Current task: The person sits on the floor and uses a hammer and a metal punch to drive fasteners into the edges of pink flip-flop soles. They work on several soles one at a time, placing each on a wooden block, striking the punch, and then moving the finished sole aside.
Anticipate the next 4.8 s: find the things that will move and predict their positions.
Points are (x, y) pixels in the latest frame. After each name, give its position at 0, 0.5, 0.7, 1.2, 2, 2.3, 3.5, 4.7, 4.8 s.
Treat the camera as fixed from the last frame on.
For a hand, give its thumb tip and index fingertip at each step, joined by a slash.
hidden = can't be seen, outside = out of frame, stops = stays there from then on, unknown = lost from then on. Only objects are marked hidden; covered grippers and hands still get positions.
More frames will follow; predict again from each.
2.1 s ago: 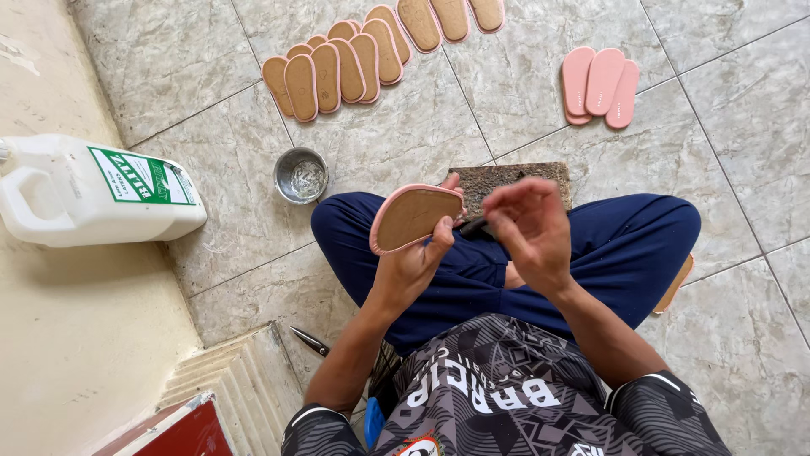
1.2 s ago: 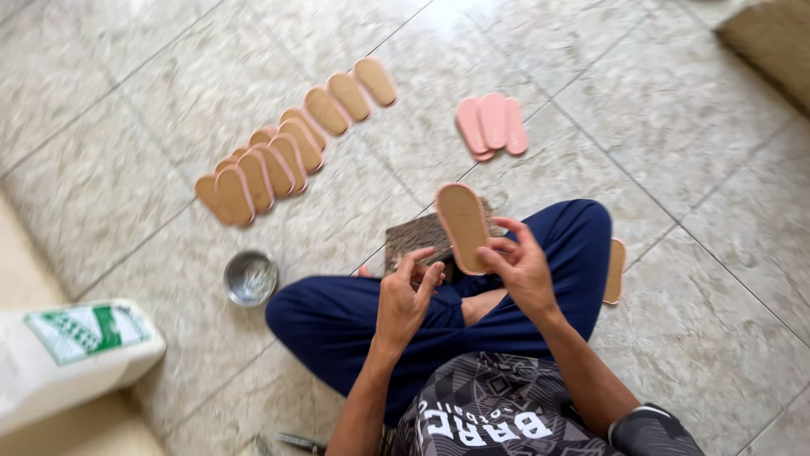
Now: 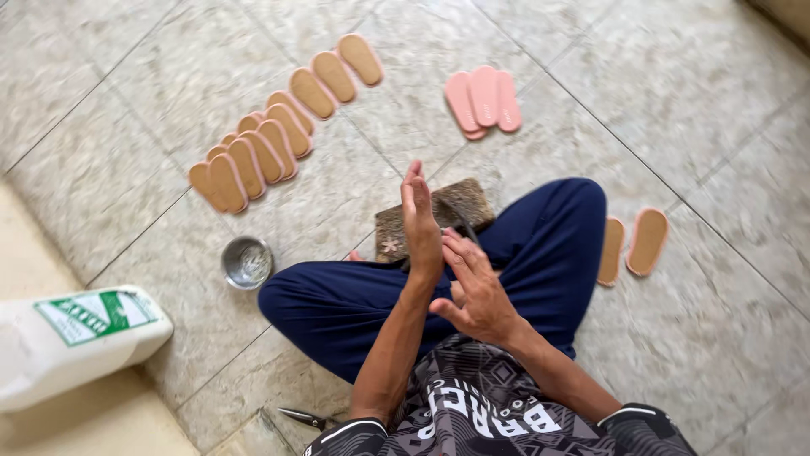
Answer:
pink sole with brown underside: (508, 101) (508, 101) (508, 101) (508, 101) (508, 101) (508, 101) (508, 101) (488, 205) (483, 223)
worn wooden block: (433, 220) (433, 220) (433, 220) (433, 220) (433, 220) (433, 220) (402, 195) (423, 180) (423, 180)
left hand: (423, 190)/(418, 168) (389, 173)/(370, 130) (490, 234)/(422, 157) (321, 151)/(292, 142) (279, 168)/(247, 142) (282, 174)/(246, 158) (344, 203)/(342, 205) (488, 207)/(486, 174) (489, 209)/(487, 192)
right hand: (431, 304)/(440, 242) (468, 297)/(431, 232) (525, 249)/(460, 209) (387, 249)/(382, 244) (270, 171)/(255, 116) (296, 176)/(293, 146) (444, 204)/(460, 184) (513, 183)/(500, 219) (523, 193)/(513, 233)

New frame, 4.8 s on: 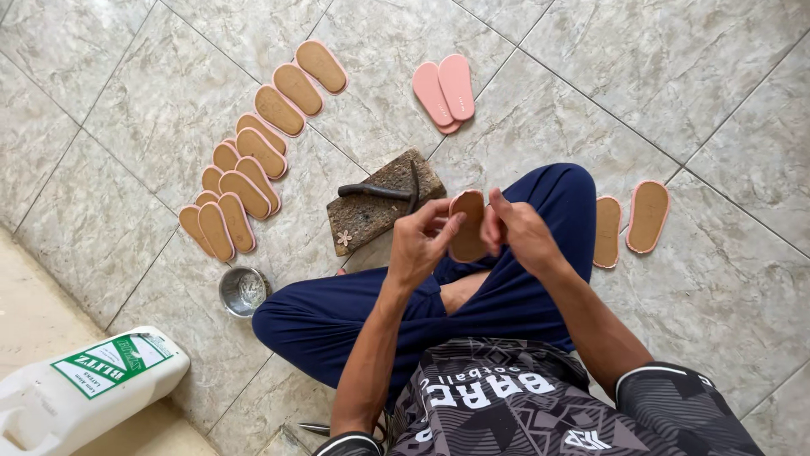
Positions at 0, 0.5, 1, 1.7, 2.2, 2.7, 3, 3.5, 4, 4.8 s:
pink sole with brown underside: (467, 225) (471, 278) (444, 254) (358, 239) (364, 234) (363, 236) (360, 233) (359, 232) (358, 232) (333, 227)
pink sole with brown underside: (447, 125) (447, 125) (447, 125) (447, 125) (456, 112) (446, 126) (432, 136) (427, 141) stops
pink sole with brown underside: (432, 94) (432, 94) (432, 94) (432, 94) (472, 96) (466, 99) (466, 99) (466, 99) (440, 102) (444, 103)
left hand: (463, 218)/(461, 199) (454, 256)/(458, 230) (418, 234)/(411, 212) (333, 229)/(322, 216) (339, 224)/(329, 212) (337, 229)/(331, 218) (336, 228)/(330, 220) (333, 223)/(329, 216) (332, 221)/(327, 214) (310, 226)/(310, 219)
right hand: (498, 196)/(494, 237) (478, 230)/(475, 207) (464, 201)/(463, 210) (432, 141)/(461, 114) (470, 119)/(488, 100) (471, 135)/(481, 118) (458, 140)/(464, 122) (434, 131)/(442, 110) (427, 116)/(441, 99) (660, 233)/(656, 236)

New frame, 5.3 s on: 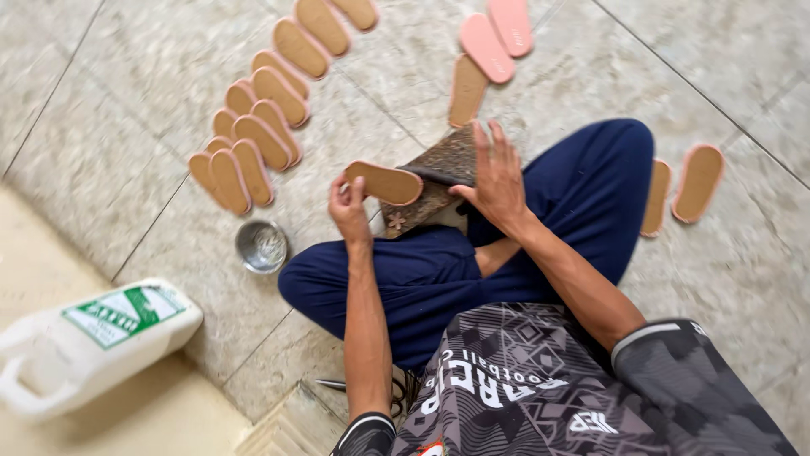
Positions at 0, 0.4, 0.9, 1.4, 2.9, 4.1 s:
pink sole with brown underside: (383, 182) (394, 185) (455, 152) (469, 173) (476, 174) (477, 174)
hammer with dark curved handle: (434, 176) (470, 176) (560, 110) (548, 116) (496, 89) (487, 101)
left hand: (357, 171)/(350, 163) (374, 174)/(362, 158) (452, 128)/(444, 113) (473, 140)/(468, 128) (469, 139)/(463, 133) (468, 142)/(462, 135)
right hand: (447, 194)/(467, 127) (481, 175)/(483, 160) (513, 124)/(516, 119) (506, 136)/(515, 131) (489, 142)/(517, 100) (496, 140)/(511, 108)

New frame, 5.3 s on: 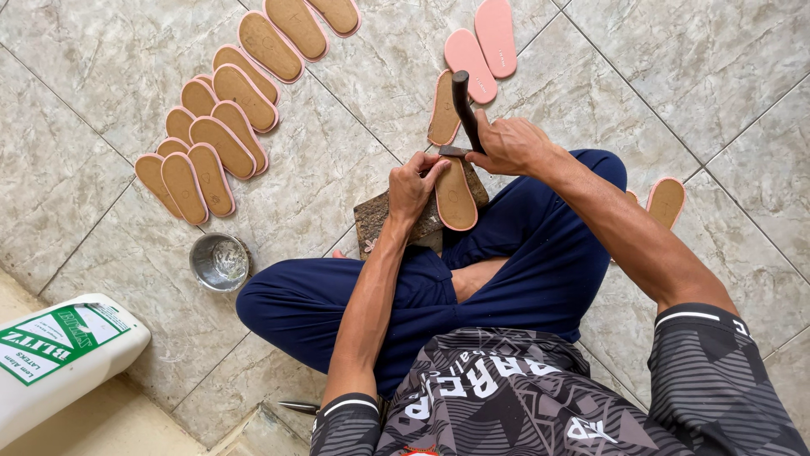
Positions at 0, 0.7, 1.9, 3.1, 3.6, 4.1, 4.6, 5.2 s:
pink sole with brown underside: (456, 194) (454, 194) (454, 196) (454, 195) (456, 192) (457, 196) (445, 215) (456, 226)
hammer with dark curved handle: (466, 115) (461, 120) (475, 118) (469, 115) (515, 123) (492, 151) (543, 145) (571, 212)
left hand: (447, 162)/(437, 159) (447, 163)/(435, 160) (455, 172)/(443, 161) (454, 171)/(439, 165) (468, 205)/(447, 178) (475, 216)/(452, 185) (436, 207)/(429, 175) (460, 247)/(457, 246)
right hand: (470, 157)/(488, 123) (471, 156)/(483, 123) (474, 160)/(494, 122) (473, 154)/(485, 116) (489, 160)/(516, 125) (473, 175)/(495, 151) (483, 175)/(499, 169) (500, 226)/(498, 215)

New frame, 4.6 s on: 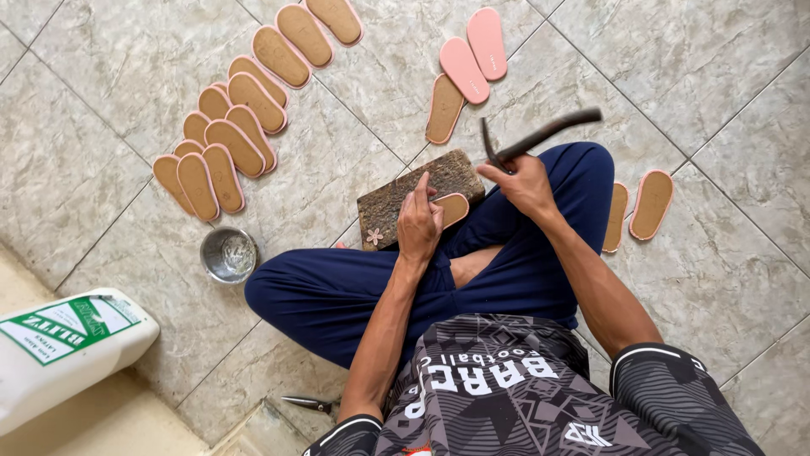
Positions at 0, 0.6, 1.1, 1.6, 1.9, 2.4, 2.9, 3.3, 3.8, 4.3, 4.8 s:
pink sole with brown underside: (444, 212) (454, 216) (442, 197) (410, 183) (477, 61) (502, 53) stops
pink sole with brown underside: (444, 110) (444, 110) (444, 110) (444, 110) (444, 110) (451, 105) (457, 185) (454, 173) stops
hammer with dark curved handle: (534, 139) (561, 197) (573, 218) (578, 226) (588, 231) (581, 224) (538, 159) (496, 127) (466, 116) (461, 125) (459, 126)
left hand: (435, 202)/(428, 172) (457, 232)/(453, 229) (424, 218)/(399, 188) (389, 195)/(372, 168) (464, 62)/(437, 25) (437, 115)/(429, 107) (442, 180)/(427, 166) (444, 161)/(428, 151) (440, 167)/(433, 154) stops
right hand: (479, 168)/(493, 164) (494, 212)/(492, 203) (488, 222)/(496, 206) (510, 229)/(510, 222) (526, 230)/(524, 225) (530, 224)/(529, 214) (498, 190)/(519, 176) (471, 170)/(501, 144) (458, 165)/(483, 141) (462, 170)/(483, 129) (464, 167)/(479, 126)

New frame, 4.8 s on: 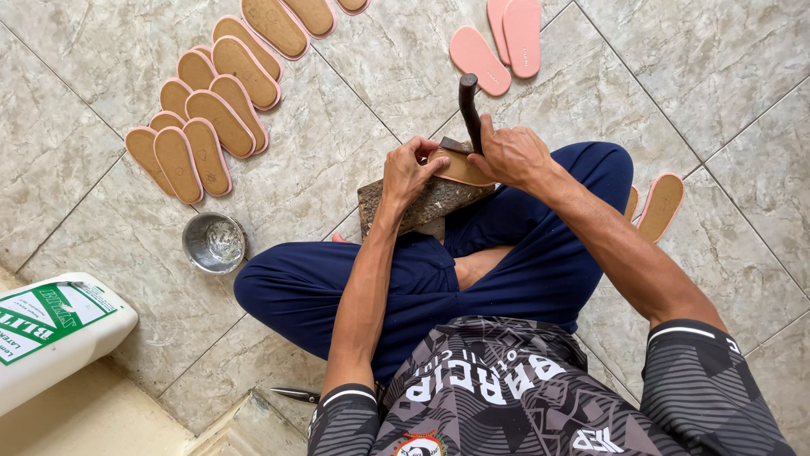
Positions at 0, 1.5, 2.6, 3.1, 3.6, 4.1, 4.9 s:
hammer with dark curved handle: (470, 114) (459, 107) (465, 101) (460, 100) (458, 106) (461, 91) (443, 105)
right hand: (472, 159)/(491, 115) (470, 146)/(483, 110) (471, 148)/(486, 116) (470, 151)/(488, 117) (469, 150)/(486, 113) (470, 136)/(481, 111) (467, 142)/(477, 112)

